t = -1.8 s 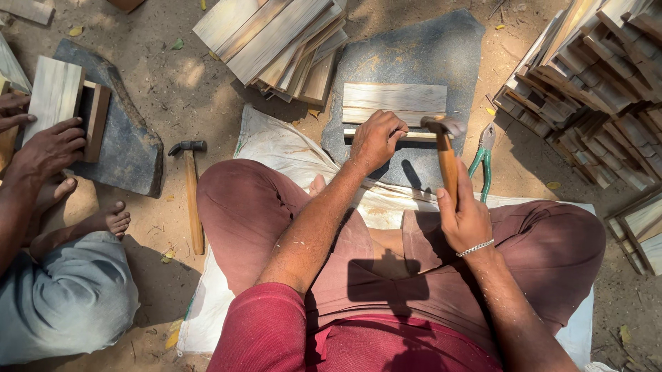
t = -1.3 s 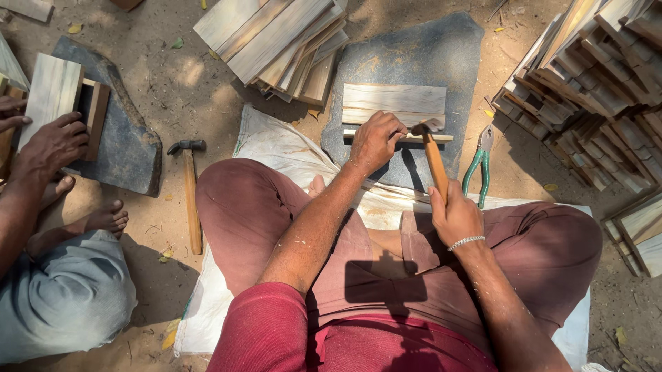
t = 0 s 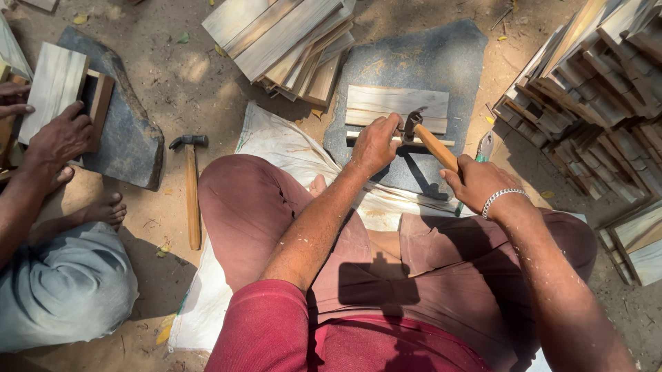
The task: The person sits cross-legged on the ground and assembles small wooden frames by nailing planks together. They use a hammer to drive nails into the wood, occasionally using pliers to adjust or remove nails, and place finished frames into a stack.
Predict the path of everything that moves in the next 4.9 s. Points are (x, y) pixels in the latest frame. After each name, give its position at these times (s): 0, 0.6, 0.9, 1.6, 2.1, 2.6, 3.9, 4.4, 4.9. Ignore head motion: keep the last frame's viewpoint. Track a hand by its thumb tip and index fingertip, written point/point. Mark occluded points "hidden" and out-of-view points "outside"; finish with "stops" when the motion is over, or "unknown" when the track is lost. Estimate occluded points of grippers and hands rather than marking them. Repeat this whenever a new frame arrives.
claw hammer with wooden handle: (440, 151) (443, 158) (431, 164) (447, 135) (439, 138) (447, 138) (480, 160) (453, 153) (447, 147)
wide yellowish wooden plank: (401, 141) (400, 139) (398, 140) (394, 151) (395, 158) (398, 161) (407, 135) (399, 128) (403, 129)
narrow wooden strip: (397, 121) (397, 121) (397, 121) (397, 121) (396, 134) (397, 137) (406, 130) (399, 121) (403, 122)
left hand: (400, 142)/(397, 126) (400, 143)/(395, 128) (398, 142)/(396, 127) (366, 141)/(359, 122) (364, 147)/(356, 131) (371, 150)/(361, 130) (371, 131)/(379, 123) (369, 130)/(380, 120) (365, 132)/(376, 117)
right hand: (443, 174)/(461, 177) (438, 182)/(452, 182) (434, 191)/(449, 193) (432, 154)/(444, 142) (429, 162)/(445, 149) (436, 158)/(452, 145) (462, 186)/(482, 160) (444, 180)/(467, 146) (442, 175)/(459, 138)

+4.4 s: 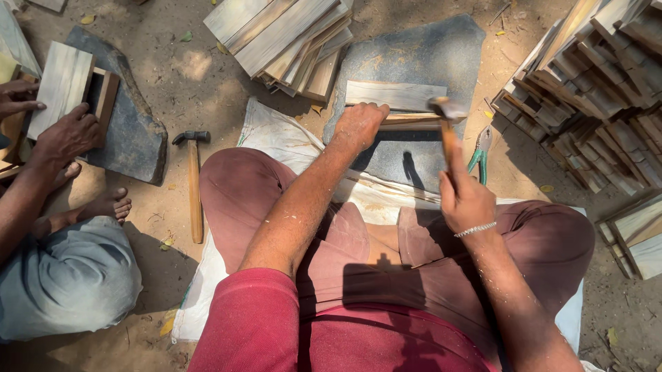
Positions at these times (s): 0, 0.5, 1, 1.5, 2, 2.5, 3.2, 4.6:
claw hammer with wooden handle: (451, 148) (446, 142) (450, 162) (433, 157) (485, 162) (457, 191) (421, 231) (409, 218)
wide yellowish wooden plank: (398, 124) (402, 124) (395, 150) (393, 149) (403, 148) stops
narrow wooden strip: (398, 117) (402, 118) (395, 132) (392, 130) (402, 142) (396, 124) (401, 126) (401, 126)
left hand: (369, 126)/(380, 116) (364, 128)/(376, 113) (364, 159)/(377, 133) (367, 160)/(380, 134) (371, 143)/(375, 141) (376, 161)/(385, 130) (364, 210)/(362, 187) outside
right hand: (443, 175)/(466, 141) (441, 170)/(458, 133) (443, 186)/(466, 152) (424, 184)/(434, 148) (461, 196)/(494, 165) (442, 204)/(467, 173) (409, 228)/(409, 206) (540, 169)/(560, 161)

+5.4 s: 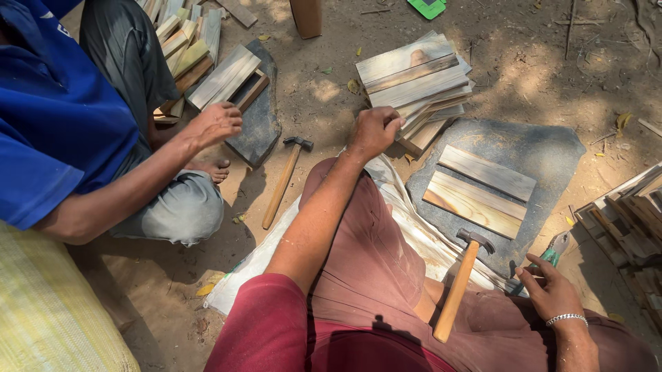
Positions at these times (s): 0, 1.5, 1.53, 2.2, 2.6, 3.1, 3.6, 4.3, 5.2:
brown cardboard tube container: (306, 18) (326, 134) (325, 135) (313, 135) (306, 149) (293, 180) (283, 208) (297, 162) (298, 141)
left hand: (402, 120)/(398, 121) (344, 132)/(327, 124) (343, 134)/(326, 123) (329, 145)/(321, 148) (312, 157)/(306, 160) (304, 192)/(301, 195) (304, 209)/(301, 212) (303, 171)/(299, 171) (302, 132)/(301, 125)
right hand: (519, 270)/(529, 255) (511, 274)/(521, 260) (511, 274)/(521, 260) (510, 278)/(519, 264) (509, 277)/(519, 264) (509, 281)/(518, 268) (507, 282)/(515, 267) stops

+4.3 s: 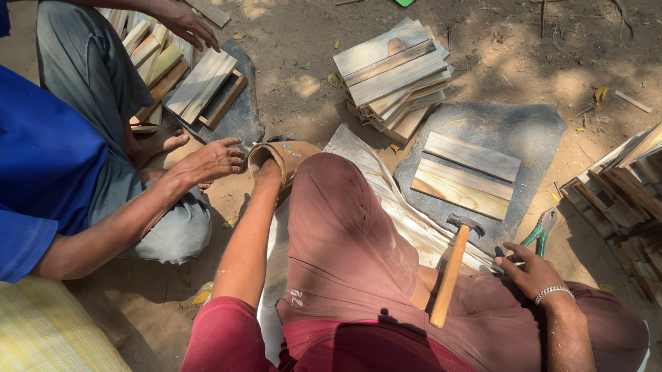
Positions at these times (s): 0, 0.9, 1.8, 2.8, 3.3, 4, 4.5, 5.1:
brown cardboard tube container: (283, 163) (281, 140) stops
bunch of small nails: hidden (276, 132) (406, 120) (512, 136) (504, 135) stops
left hand: (291, 172)/(287, 172) (284, 133)/(283, 126) (417, 123)/(416, 122) (524, 113)/(544, 114) (493, 138)/(493, 136) (500, 133)/(507, 129) (422, 173)/(423, 173) (437, 167)/(440, 163)
right hand: (496, 261)/(505, 247) (496, 265)/(502, 249) (497, 267)/(502, 250) (504, 258)/(508, 243) (502, 258)/(506, 244) (501, 257)/(507, 242) (492, 203)/(516, 191) (523, 205)/(524, 207)

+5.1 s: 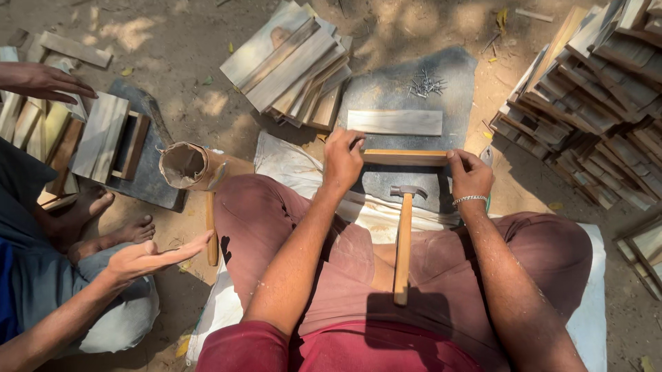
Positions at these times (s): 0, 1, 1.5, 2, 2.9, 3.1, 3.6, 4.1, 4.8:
claw hammer with wooden handle: (404, 238) (441, 227) (457, 180) (436, 178) (426, 178) (441, 177) (427, 175) (444, 177) (417, 164)
wide yellowish wooden plank: (403, 161) (404, 159) (402, 160) (402, 159) (398, 157) (401, 159) (400, 160) (396, 175) (395, 174)
left hand: (359, 147)/(361, 142) (404, 148)/(404, 147) (403, 148)/(403, 149) (403, 149)/(404, 147) (403, 151)/(400, 149) (401, 152)/(400, 151) (399, 156)/(399, 136) (393, 166)/(393, 144) (393, 169)/(391, 158)
right hand: (452, 157)/(456, 157) (427, 240)/(429, 233) (447, 203)/(453, 189) (433, 202)/(446, 203) (431, 204)/(447, 208) (432, 200)/(448, 202) (432, 198)/(443, 192) (436, 195)/(447, 184) (413, 180)/(428, 150)

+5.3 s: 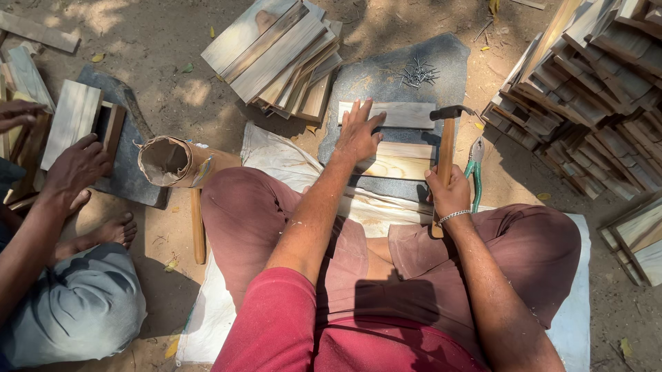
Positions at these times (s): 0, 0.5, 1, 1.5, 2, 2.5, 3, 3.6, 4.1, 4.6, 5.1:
claw hammer with wooden handle: (446, 158) (438, 149) (440, 149) (471, 111) (446, 97) (462, 156) (479, 183) (571, 258) (522, 209) (477, 226) (483, 205)
wide yellowish wooden plank: (389, 167) (385, 182) (388, 184) (388, 186) (389, 183) (396, 186) (398, 181) (400, 179) (401, 174) (399, 174) (410, 172)
narrow wooden strip: (391, 149) (386, 164) (389, 165) (389, 168) (390, 164) (399, 168) (402, 172) (404, 172) (405, 167) (403, 159) (415, 160)
wide pale grey wooden plank: (387, 115) (387, 142) (389, 143) (387, 146) (389, 141) (397, 148) (404, 167) (406, 169) (406, 165) (405, 153) (421, 153)
left hand: (383, 137)/(385, 115) (357, 159)/(349, 142) (359, 161)/(349, 145) (383, 202)/(385, 157) (382, 199)/(386, 160) (374, 151)/(347, 114) (358, 167)/(368, 158) (357, 171)/(368, 164) (359, 171)/(369, 162) (401, 153)/(402, 142) (423, 154)/(418, 144)
right hand: (427, 173)/(433, 173) (422, 167)/(437, 159) (426, 172)/(441, 163) (455, 122)/(467, 118) (459, 107)/(468, 96) (442, 157)/(447, 155) (456, 176)/(465, 177) (500, 244)/(562, 214) (472, 219)/(497, 192) (456, 235)/(495, 199) (466, 220)/(506, 172)

